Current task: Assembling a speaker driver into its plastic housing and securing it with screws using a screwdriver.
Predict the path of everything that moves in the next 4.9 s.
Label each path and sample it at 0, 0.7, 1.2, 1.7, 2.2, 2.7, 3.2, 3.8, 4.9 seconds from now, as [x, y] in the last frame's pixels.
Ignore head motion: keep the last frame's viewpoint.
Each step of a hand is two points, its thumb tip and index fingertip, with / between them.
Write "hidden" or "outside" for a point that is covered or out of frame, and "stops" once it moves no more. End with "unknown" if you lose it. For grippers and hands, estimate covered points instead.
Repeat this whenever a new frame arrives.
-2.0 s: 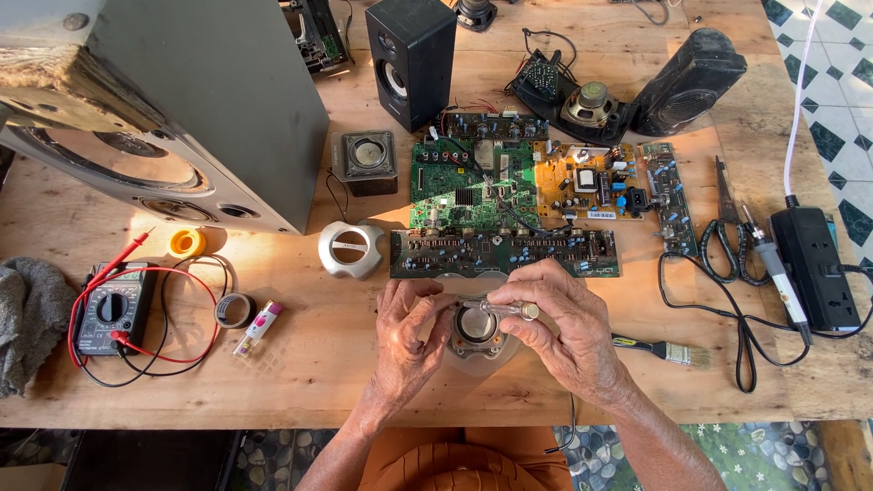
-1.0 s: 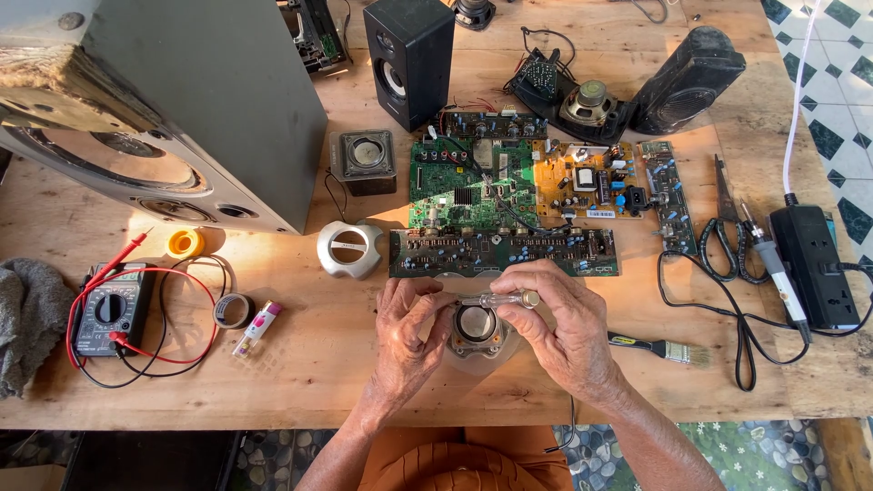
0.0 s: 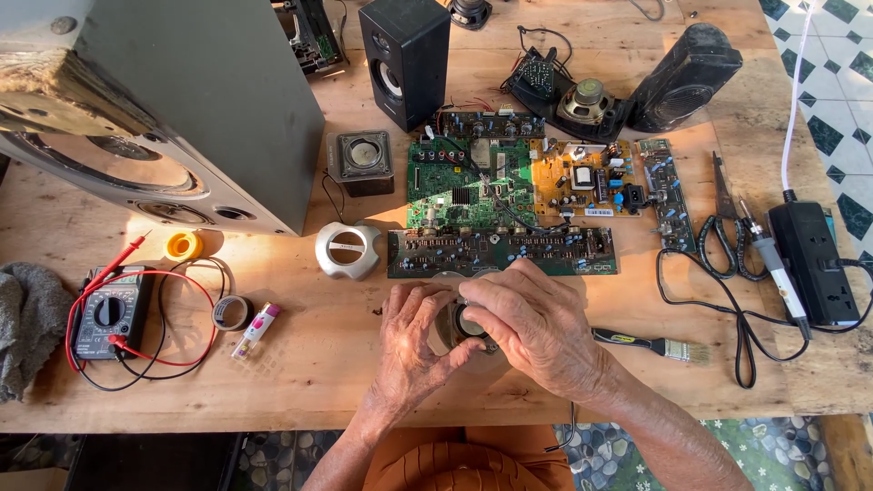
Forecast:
clear-handled tester screwdriver: [464, 297] [460, 297] [458, 300] [455, 304] [454, 303] [455, 293] [456, 300] [462, 302] [475, 312]
left hand: [482, 340]/[457, 294] [479, 340]/[453, 297] [480, 341]/[454, 297] [480, 339]/[449, 297] [481, 341]/[443, 283] stops
right hand: [464, 308]/[467, 283] [479, 311]/[461, 293] [459, 313]/[465, 307] [458, 312]/[449, 298] [453, 322]/[435, 302] [454, 298]/[442, 274] [453, 303]/[440, 282] [470, 303]/[456, 287] [459, 314]/[467, 301]

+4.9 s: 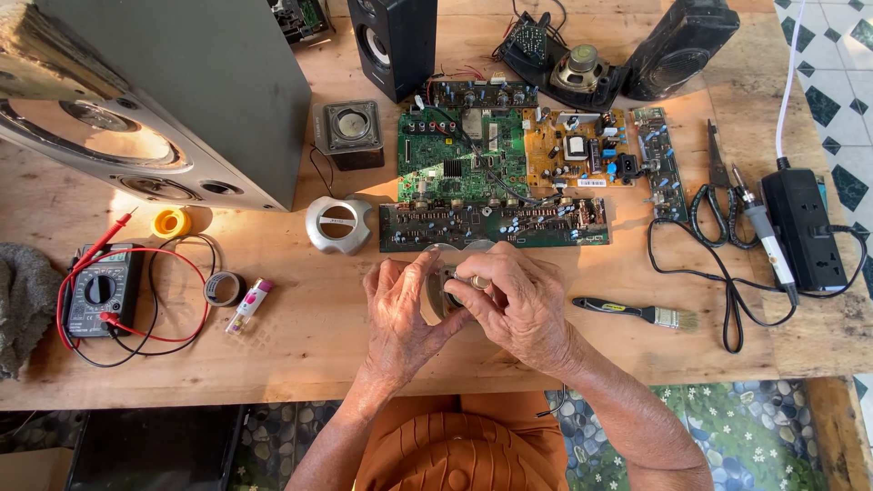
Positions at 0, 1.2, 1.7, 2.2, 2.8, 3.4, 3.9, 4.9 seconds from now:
clear-handled tester screwdriver: [467, 280] [527, 276] [481, 331] [427, 305] [500, 309] [473, 299] [500, 291] [515, 262]
left hand: [477, 309]/[439, 255] [365, 316]/[368, 307] [363, 301]/[368, 296] [378, 288]/[376, 290] [377, 277]/[375, 278] [453, 301]/[445, 285] [473, 289]/[462, 262] [483, 318]/[453, 265]
right hand: [451, 282]/[458, 269] [516, 279]/[520, 279] [465, 333]/[459, 318] [418, 311]/[408, 292] [520, 327]/[520, 302] [448, 295]/[443, 291] [475, 287]/[474, 285] [491, 268]/[497, 279]

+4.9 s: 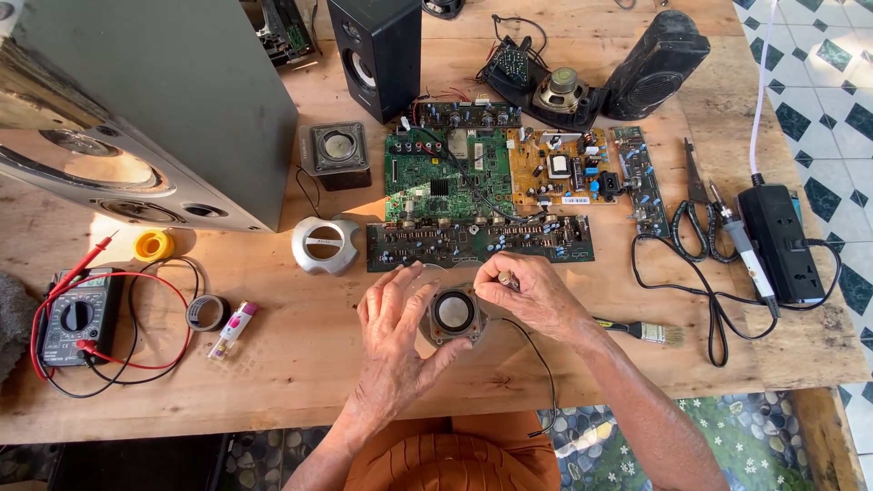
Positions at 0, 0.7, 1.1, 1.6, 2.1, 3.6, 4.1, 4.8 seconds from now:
clear-handled tester screwdriver: [502, 281] [493, 278] [489, 266] [489, 264] [487, 268] [517, 281] stops
left hand: [470, 338]/[440, 285] [465, 335]/[441, 288] [468, 334]/[442, 285] [471, 333]/[445, 286] [491, 333]/[457, 278] [498, 340]/[458, 282] stops
right hand: [479, 287]/[485, 297] [483, 284]/[483, 298] [470, 287]/[476, 287] [475, 288]/[478, 282] [473, 289]/[478, 281] [505, 286]/[503, 277] stops

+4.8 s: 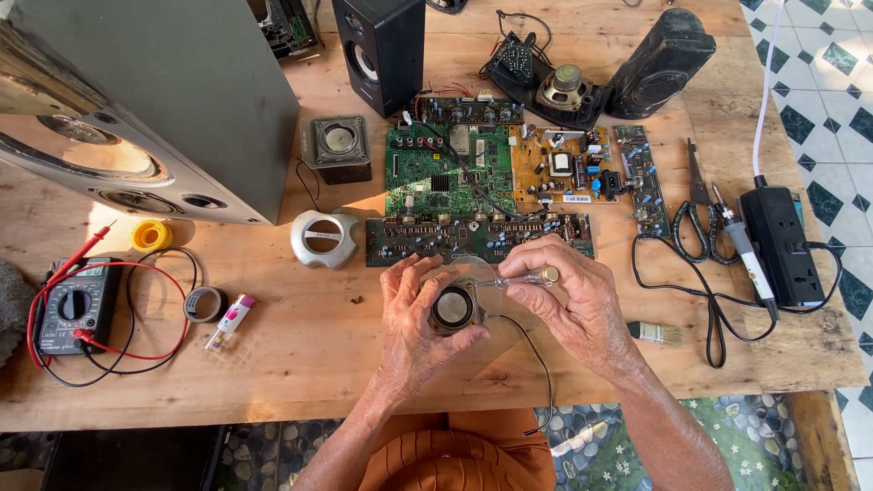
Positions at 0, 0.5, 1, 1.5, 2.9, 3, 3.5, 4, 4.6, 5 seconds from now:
clear-handled tester screwdriver: [518, 278] [517, 277] [518, 278] [517, 275] [486, 275] [482, 273] [486, 277] [476, 280] stops
right hand: [506, 282]/[504, 274] [506, 281]/[504, 272] [509, 281]/[507, 271] [505, 276]/[505, 260] [474, 282]/[463, 249] [483, 280]/[466, 247] [481, 278]/[474, 267] [462, 289]/[446, 261] [469, 286]/[456, 276] [478, 296]/[457, 270]

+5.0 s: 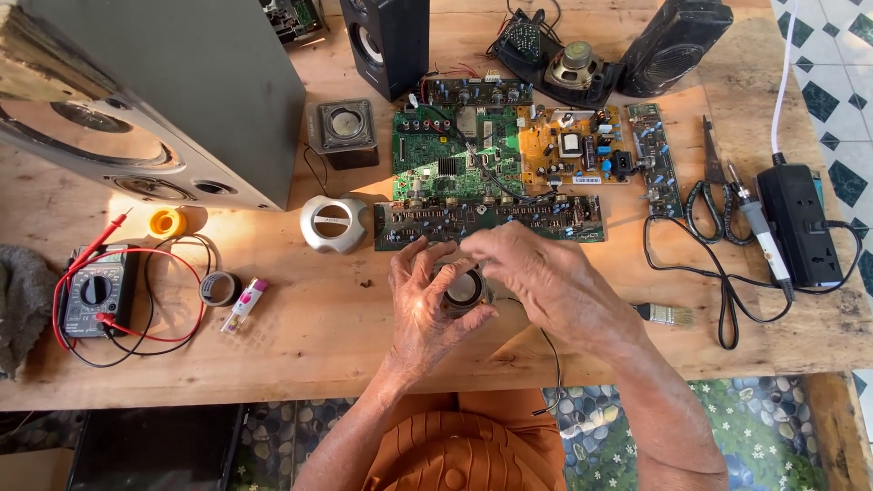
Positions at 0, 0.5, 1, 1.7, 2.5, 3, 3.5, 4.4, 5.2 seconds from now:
clear-handled tester screwdriver: [480, 261] [484, 258] [490, 253] [497, 250] [501, 253] [578, 264] [548, 259] [576, 283] [470, 362]
left hand: [502, 313]/[475, 266] [502, 314]/[475, 268] [502, 313]/[475, 267] [502, 314]/[477, 265] [503, 313]/[477, 267] [497, 323]/[469, 257] [368, 289]/[367, 282] [348, 306]/[355, 307] [440, 346]/[447, 331]
right hand: [485, 276]/[464, 250] [486, 276]/[470, 245] [491, 253]/[487, 241] [494, 246]/[485, 234] [497, 246]/[494, 234] [586, 263]/[594, 247] [547, 252]/[550, 242] [557, 281]/[553, 267] [457, 349]/[456, 339]

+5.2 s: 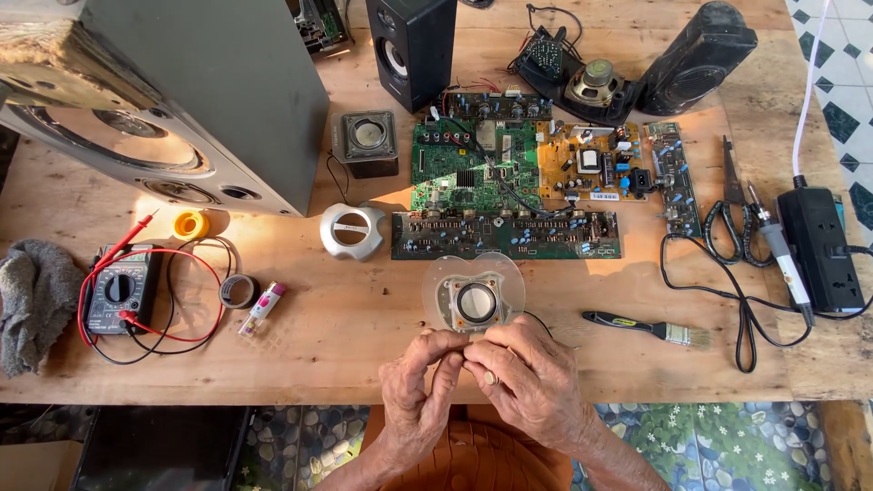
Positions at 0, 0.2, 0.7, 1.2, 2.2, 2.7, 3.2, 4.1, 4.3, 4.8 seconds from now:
clear-handled tester screwdriver: [484, 372] [503, 356] [523, 318] [505, 317] [507, 304] [539, 301] [573, 339] [566, 332] [563, 329] [515, 318]
left hand: [455, 356]/[462, 340] [463, 353]/[462, 332] [484, 350]/[435, 280] [486, 331]/[452, 276] [486, 330]/[453, 276] [492, 332]/[453, 274] [500, 320]/[499, 315] [500, 318]/[498, 317] [498, 317]/[498, 317] [496, 318]/[491, 320]
right hand: [471, 360]/[471, 349] [486, 350]/[489, 340] [512, 314]/[515, 315] [519, 310]/[515, 320] [495, 317]/[520, 309] [534, 309]/[535, 311] [568, 356]/[552, 329] [560, 343]/[546, 324] [557, 337]/[546, 320] [508, 323]/[496, 302]

